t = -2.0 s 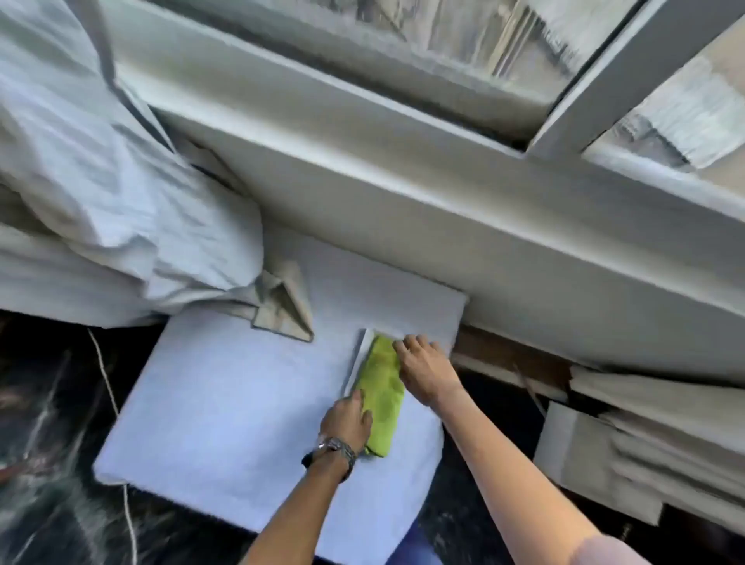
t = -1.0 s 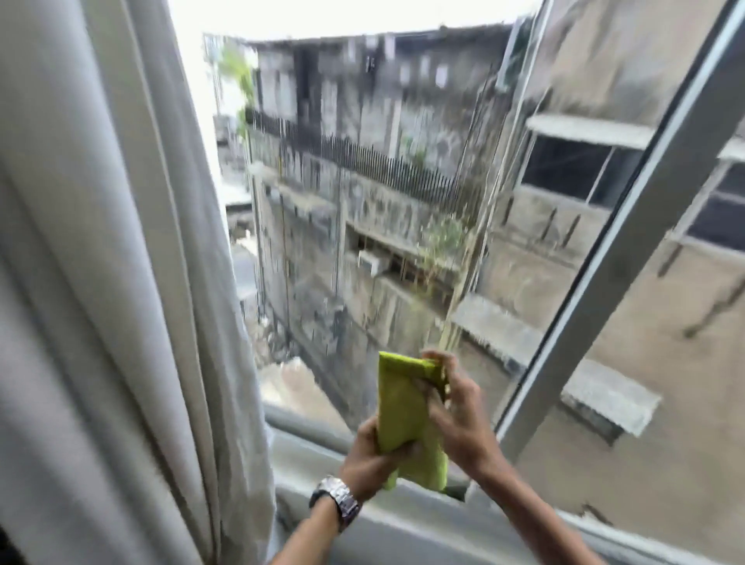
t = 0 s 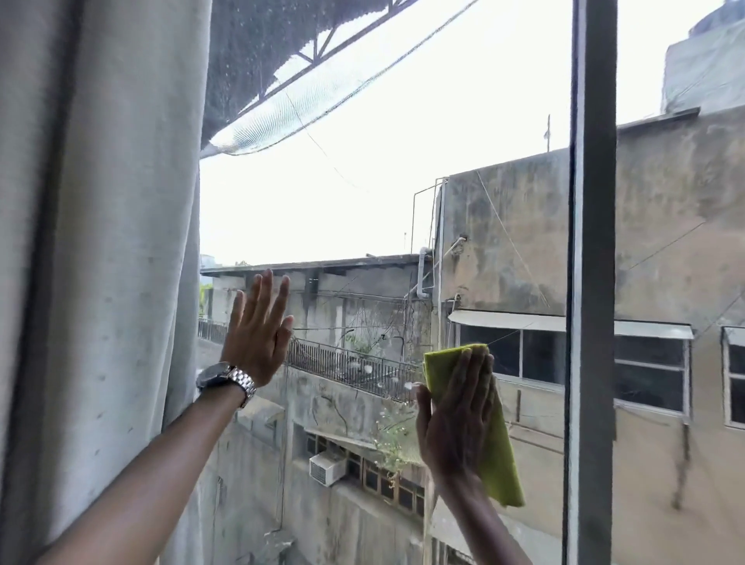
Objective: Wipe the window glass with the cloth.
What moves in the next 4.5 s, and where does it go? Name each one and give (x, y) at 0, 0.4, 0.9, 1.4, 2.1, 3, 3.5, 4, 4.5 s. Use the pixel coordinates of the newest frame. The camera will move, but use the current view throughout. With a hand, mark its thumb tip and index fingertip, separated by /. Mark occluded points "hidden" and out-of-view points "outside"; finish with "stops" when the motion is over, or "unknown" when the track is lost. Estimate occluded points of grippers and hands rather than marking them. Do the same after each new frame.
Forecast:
green folded cloth: (474, 422) (414, 359) (445, 383) (463, 372) (409, 376) (364, 411) (377, 398) (449, 388) (467, 415)
right hand: (421, 378)/(466, 356) (339, 353)/(380, 301) (369, 388)/(408, 329) (385, 384)/(419, 321) (330, 402)/(364, 333) (292, 458)/(304, 382) (313, 453)/(312, 380) (385, 438)/(383, 364) (399, 459)/(407, 378)

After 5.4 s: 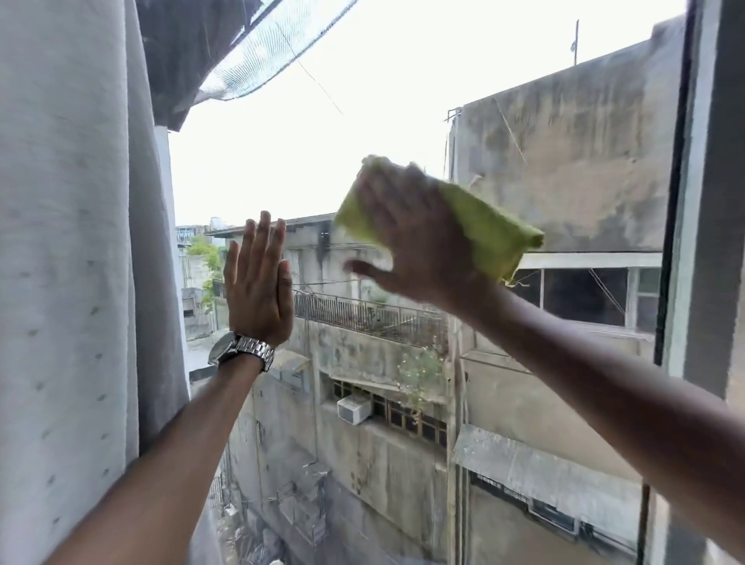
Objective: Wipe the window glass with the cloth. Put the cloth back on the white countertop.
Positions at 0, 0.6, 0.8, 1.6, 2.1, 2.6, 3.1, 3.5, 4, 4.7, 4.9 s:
green folded cloth: (438, 224) (400, 359) (419, 320) (435, 320) (504, 296) (359, 281) (419, 321) (413, 406) outside outside outside
left hand: (279, 263)/(273, 222) (275, 264)/(270, 224) (275, 265)/(271, 224) (280, 270)/(271, 223) (279, 266)/(273, 225) (263, 267)/(244, 228) (252, 298)/(249, 255) (450, 447)/(422, 425) outside outside unknown
right hand: (348, 267)/(366, 188) (361, 447)/(330, 357) (381, 394)/(344, 317) (468, 315)/(460, 299) (466, 254)/(538, 279) (303, 309)/(320, 252) (376, 363)/(366, 303) (388, 355)/(370, 323) outside outside outside

